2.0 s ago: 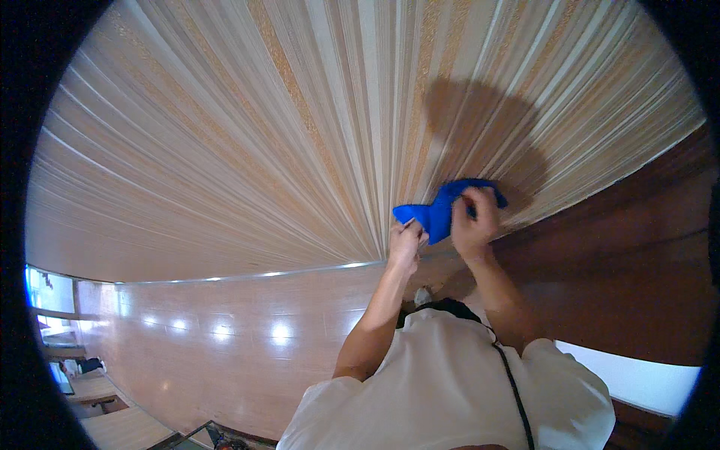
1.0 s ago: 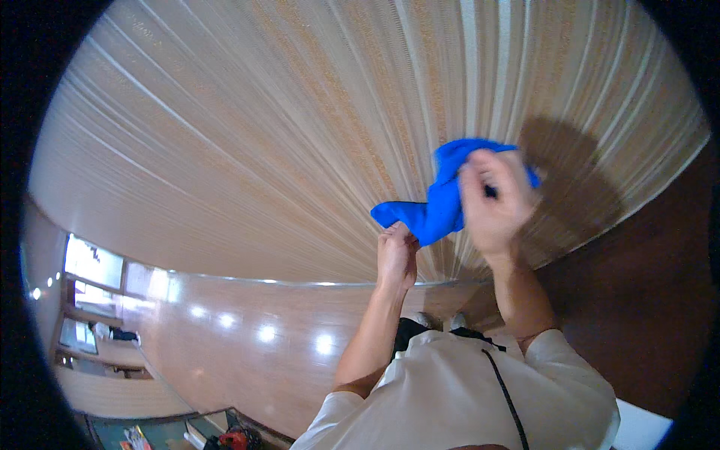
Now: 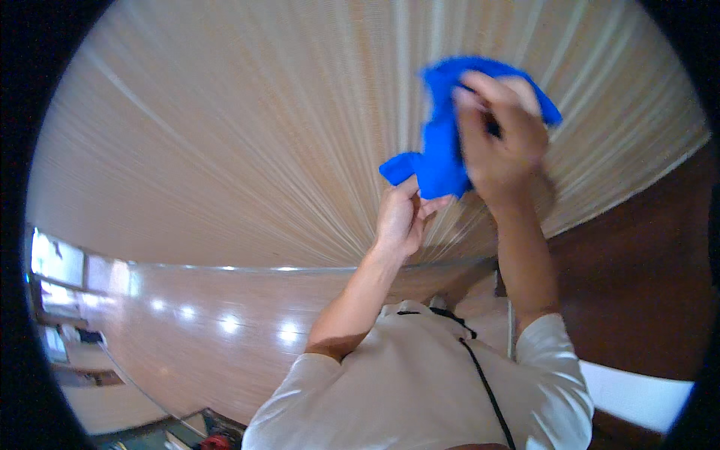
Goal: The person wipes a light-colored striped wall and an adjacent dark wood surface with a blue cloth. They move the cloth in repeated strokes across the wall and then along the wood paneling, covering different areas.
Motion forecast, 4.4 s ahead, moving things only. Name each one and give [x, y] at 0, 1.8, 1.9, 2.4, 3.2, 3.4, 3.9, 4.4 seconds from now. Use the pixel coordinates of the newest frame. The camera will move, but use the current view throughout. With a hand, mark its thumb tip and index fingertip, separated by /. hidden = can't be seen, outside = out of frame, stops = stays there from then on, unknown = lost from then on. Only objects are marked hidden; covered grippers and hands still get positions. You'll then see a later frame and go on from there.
blue cloth: [444, 135] [498, 214] [494, 215] [484, 218] [475, 210] [494, 185] [515, 150] [496, 89]
left hand: [417, 171]/[435, 173] [477, 223]/[478, 230] [475, 224]/[477, 231] [466, 223]/[463, 234] [436, 213]/[440, 217] [452, 194]/[458, 199] [454, 165]/[467, 166] [429, 155]/[443, 158]
right hand: [475, 90]/[478, 75] [513, 207]/[518, 202] [509, 208]/[513, 203] [509, 205]/[515, 200] [508, 185]/[514, 182] [533, 150]/[538, 144] [572, 99]/[584, 91] [564, 29]/[575, 17]

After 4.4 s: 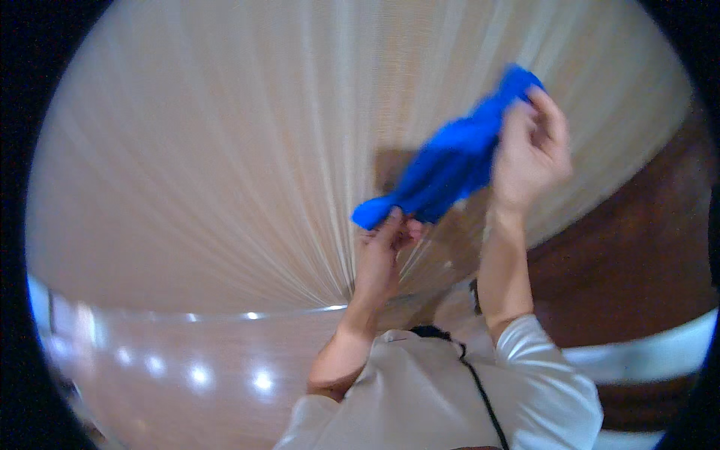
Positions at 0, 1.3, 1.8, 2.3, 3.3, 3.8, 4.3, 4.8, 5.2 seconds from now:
blue cloth: [450, 160] [377, 224] [354, 237] [325, 228] [275, 207] [164, 159] [192, 160] [136, 212] [145, 275]
left hand: [391, 215]/[403, 216] [356, 254]/[355, 254] [333, 256]/[335, 256] [318, 259]/[321, 257] [249, 221]/[260, 218] [177, 220]/[197, 208] [169, 209]/[188, 212] [122, 238]/[134, 248] [137, 270]/[152, 279]
right hand: [513, 106]/[524, 93] [393, 228]/[396, 221] [366, 233]/[371, 223] [332, 235]/[335, 226] [288, 188]/[292, 177] [166, 152]/[158, 135] [193, 71]/[213, 39] [161, 120]/[165, 85] [139, 233]/[118, 219]

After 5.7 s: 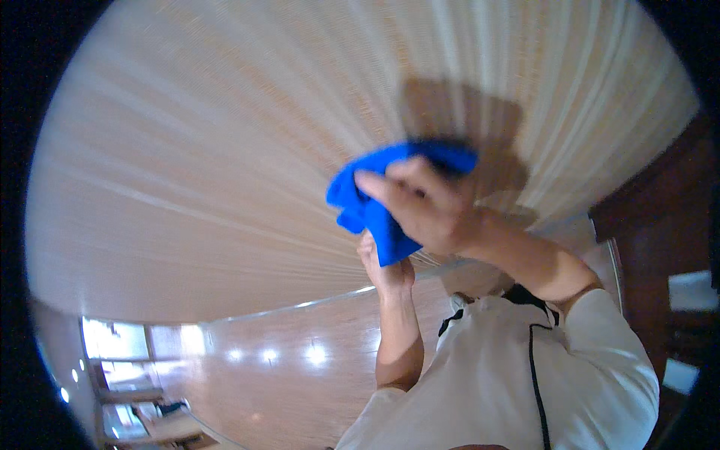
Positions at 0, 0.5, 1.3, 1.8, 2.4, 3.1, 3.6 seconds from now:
blue cloth: [360, 197] [452, 181] [556, 167] [514, 184] [587, 173] [611, 156] [608, 136]
left hand: [374, 226]/[382, 208] [443, 220]/[443, 224] [551, 163]/[558, 164] [490, 181]/[494, 186] [576, 171]/[577, 173] [610, 151]/[609, 158] [595, 134]/[595, 137]
right hand: [399, 203]/[376, 184] [470, 176]/[473, 161] [574, 174]/[579, 170] [533, 178]/[538, 178] [601, 171]/[601, 168] [618, 156]/[616, 155] [616, 135]/[620, 132]

